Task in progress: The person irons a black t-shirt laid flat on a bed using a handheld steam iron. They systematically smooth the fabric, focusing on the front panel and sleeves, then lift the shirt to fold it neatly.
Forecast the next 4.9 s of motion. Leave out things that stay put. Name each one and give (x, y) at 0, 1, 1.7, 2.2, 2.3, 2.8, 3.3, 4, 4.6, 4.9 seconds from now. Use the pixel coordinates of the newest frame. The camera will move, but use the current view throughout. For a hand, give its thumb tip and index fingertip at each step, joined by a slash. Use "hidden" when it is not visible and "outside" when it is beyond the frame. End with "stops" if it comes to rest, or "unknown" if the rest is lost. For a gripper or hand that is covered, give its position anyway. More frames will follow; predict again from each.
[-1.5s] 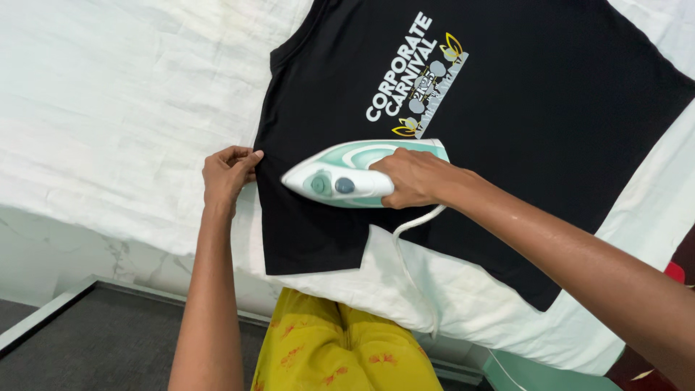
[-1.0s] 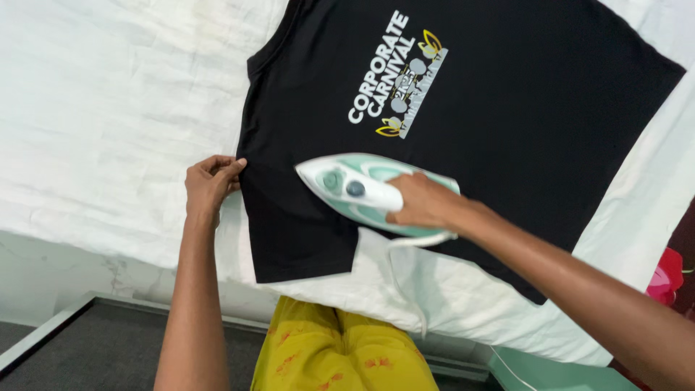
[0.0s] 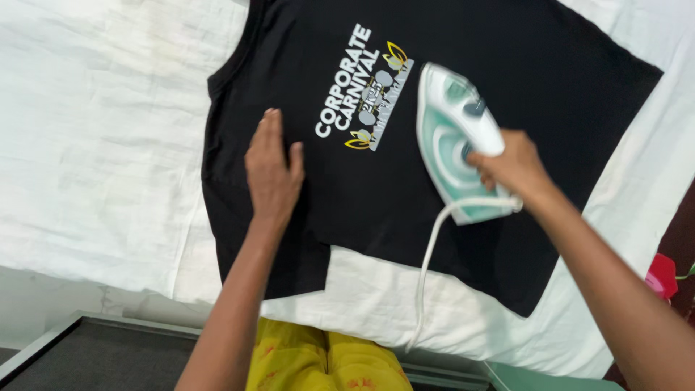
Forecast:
white and mint-green steam iron: (465, 147) (497, 172) (521, 186) (550, 178) (539, 206) (558, 196) (574, 188) (621, 254) outside outside
left hand: (294, 145)/(273, 112) (318, 140)/(298, 107) (314, 139)/(296, 105) (316, 138)/(298, 104) (318, 136)/(300, 101) (319, 136)/(302, 101) (321, 138)/(305, 105) (415, 142)/(413, 109) (540, 172)/(548, 141) (566, 169)/(576, 138)
right hand: (471, 162)/(478, 157) (505, 189)/(507, 184) (528, 201)/(528, 202) (559, 192)/(555, 196) (547, 218)/(544, 221) (565, 210)/(561, 214) (581, 197)/(579, 202) (621, 271)/(622, 269) outside outside

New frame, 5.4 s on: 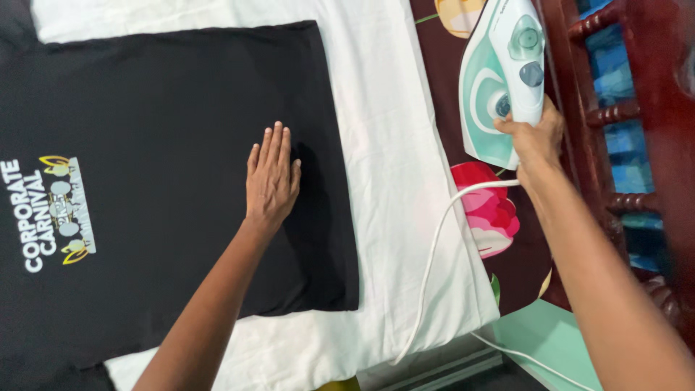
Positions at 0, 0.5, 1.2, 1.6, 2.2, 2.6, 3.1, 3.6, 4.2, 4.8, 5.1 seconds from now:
white and mint-green steam iron: (504, 85) (508, 61) (485, 79) (479, 88) (481, 91) (484, 93) (503, 94) (530, 102) (530, 102) (530, 102) hidden
left hand: (296, 160)/(284, 129) (371, 131)/(364, 98) (502, 124)/(508, 97) (533, 135)/(538, 95) (529, 134)/(534, 98) (522, 134)/(519, 103) (480, 147)/(479, 117) (229, 200)/(210, 171) (33, 224)/(5, 193) outside (30, 152)/outside
right hand: (496, 127)/(512, 102) (503, 83)/(532, 64) (493, 115)/(503, 106) (523, 118)/(509, 108) (511, 134)/(517, 129) (509, 134)/(513, 128) (493, 140)/(505, 131) (363, 216)/(366, 203) (36, 237)/(32, 194) (243, 144)/(280, 120) (18, 169)/(11, 124)

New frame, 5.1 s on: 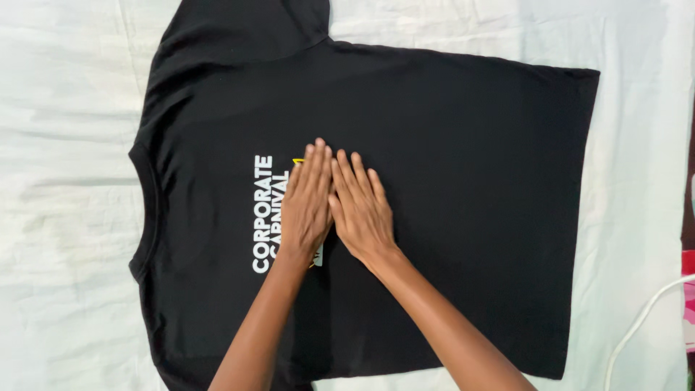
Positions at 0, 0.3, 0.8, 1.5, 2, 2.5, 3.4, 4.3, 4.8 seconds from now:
left hand: (334, 182)/(328, 148) (269, 113)/(245, 75) (273, 106)/(249, 65) (279, 49)/(259, 7) (269, 104)/(254, 63) (226, 24)/outside (217, 11)/outside (234, 53)/(214, 8) (203, 170)/(182, 140)
right hand: (330, 197)/(338, 158) (409, 116)/(431, 79) (434, 111)/(462, 78) (450, 63)/(470, 26) (393, 116)/(414, 77) (232, 27)/outside (270, 4)/outside (277, 46)/(287, 4) (384, 147)/(403, 108)

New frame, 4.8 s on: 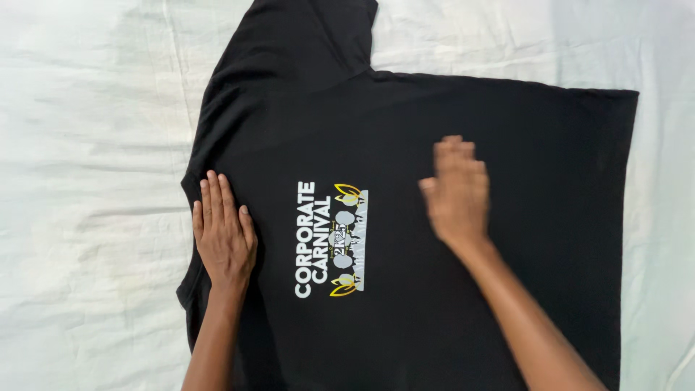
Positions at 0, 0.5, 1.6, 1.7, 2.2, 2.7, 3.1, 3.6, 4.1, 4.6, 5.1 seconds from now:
left hand: (241, 207)/(220, 175) (326, 265)/(307, 230) (293, 378)/(273, 348) (271, 379)/(248, 354) (400, 372)/(398, 340) (283, 375)/(261, 352) (414, 320)/(407, 288) (294, 304)/(265, 282) (427, 262)/(417, 227) (420, 257)/(409, 221) (415, 255)/(406, 219)
right hand: (425, 183)/(447, 144) (397, 266)/(418, 227) (503, 357)/(528, 328) (563, 354)/(593, 334) (432, 387)/(446, 348) (607, 359)/(642, 347) (424, 334)/(432, 296) (597, 279)/(630, 257) (503, 265)/(522, 228) (496, 243)/(519, 210) (550, 166)/(575, 136)

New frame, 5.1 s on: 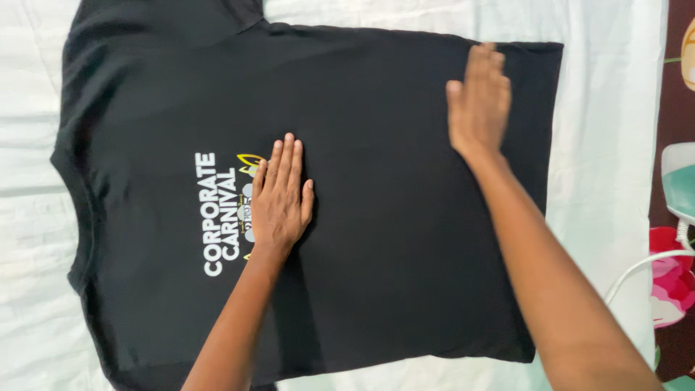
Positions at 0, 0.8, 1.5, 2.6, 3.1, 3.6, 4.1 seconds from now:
left hand: (308, 181)/(296, 141) (213, 279)/(192, 250) (236, 292)/(213, 264) (193, 323)/(169, 297) (181, 355)/(155, 337) (193, 386)/(162, 372) (193, 386)/(160, 373)
right hand: (453, 81)/(479, 47) (371, 263)/(393, 227) (268, 305)/(272, 263) (385, 239)/(405, 206) (228, 390)/(201, 355) (195, 368)/(162, 344) (169, 362)/(135, 349)

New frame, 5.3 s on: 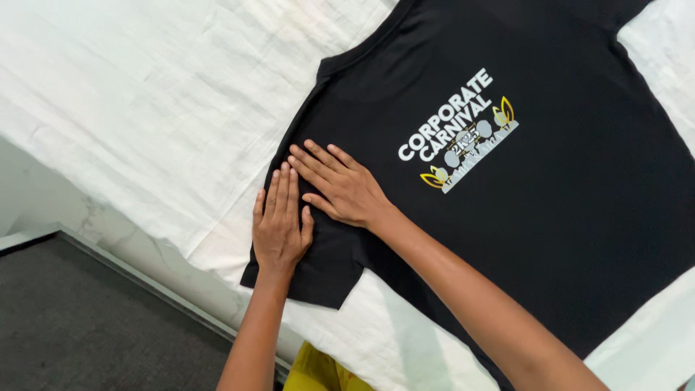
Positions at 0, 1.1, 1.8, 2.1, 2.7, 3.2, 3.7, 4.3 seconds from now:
left hand: (304, 204)/(290, 169) (401, 60)/(401, 11) (416, 25)/outside (417, 23)/outside (422, 25)/outside (424, 24)/outside (428, 25)/outside (428, 27)/outside
right hand: (302, 196)/(292, 156) (410, 13)/outside outside outside (600, 5)/outside (531, 40)/(577, 10) (511, 90)/(554, 60) (662, 203)/(686, 213)

